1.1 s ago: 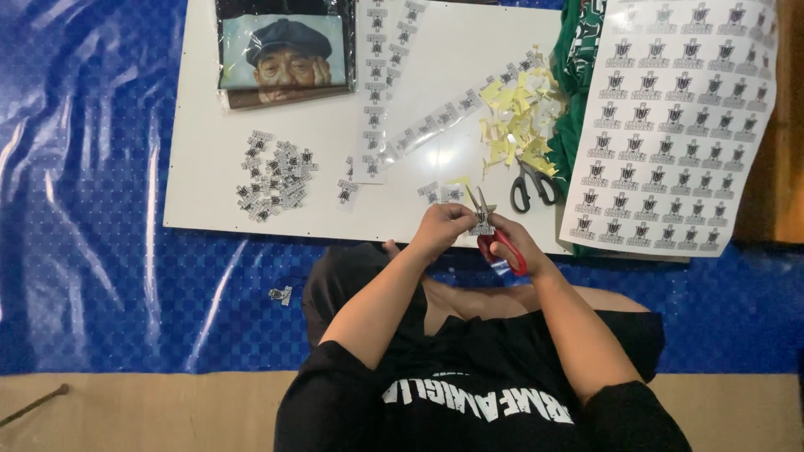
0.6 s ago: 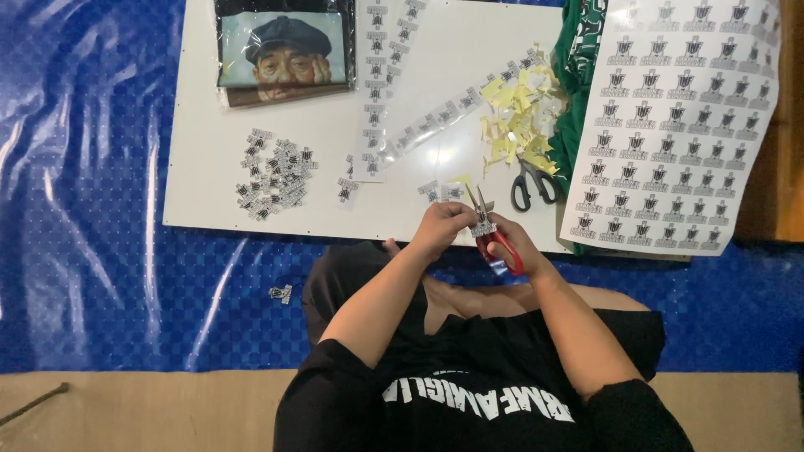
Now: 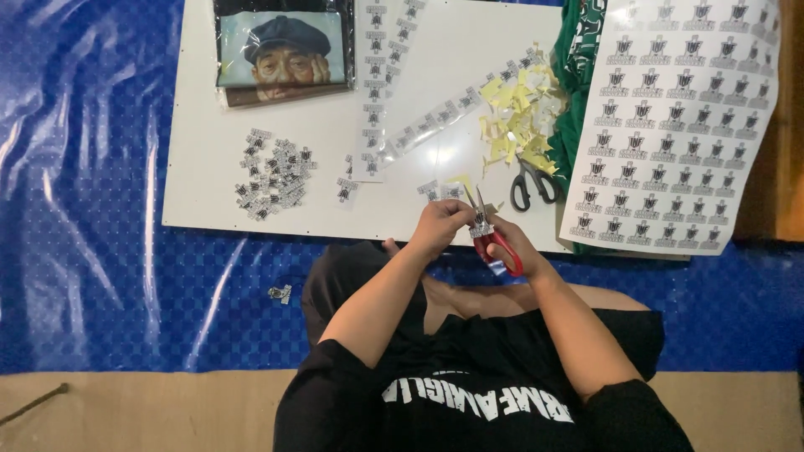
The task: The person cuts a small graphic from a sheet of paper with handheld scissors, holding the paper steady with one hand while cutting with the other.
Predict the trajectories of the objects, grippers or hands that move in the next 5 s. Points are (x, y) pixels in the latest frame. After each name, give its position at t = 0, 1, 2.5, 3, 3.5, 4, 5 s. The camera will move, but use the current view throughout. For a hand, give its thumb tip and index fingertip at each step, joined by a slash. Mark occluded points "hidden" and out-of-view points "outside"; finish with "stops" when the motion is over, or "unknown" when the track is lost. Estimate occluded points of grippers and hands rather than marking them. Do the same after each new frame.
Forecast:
right hand: (479, 243)/(471, 229) (477, 248)/(473, 229) (472, 243)/(471, 225) (481, 252)/(476, 232) (480, 246)/(478, 229) (485, 250)/(478, 235) (485, 253)/(484, 238)

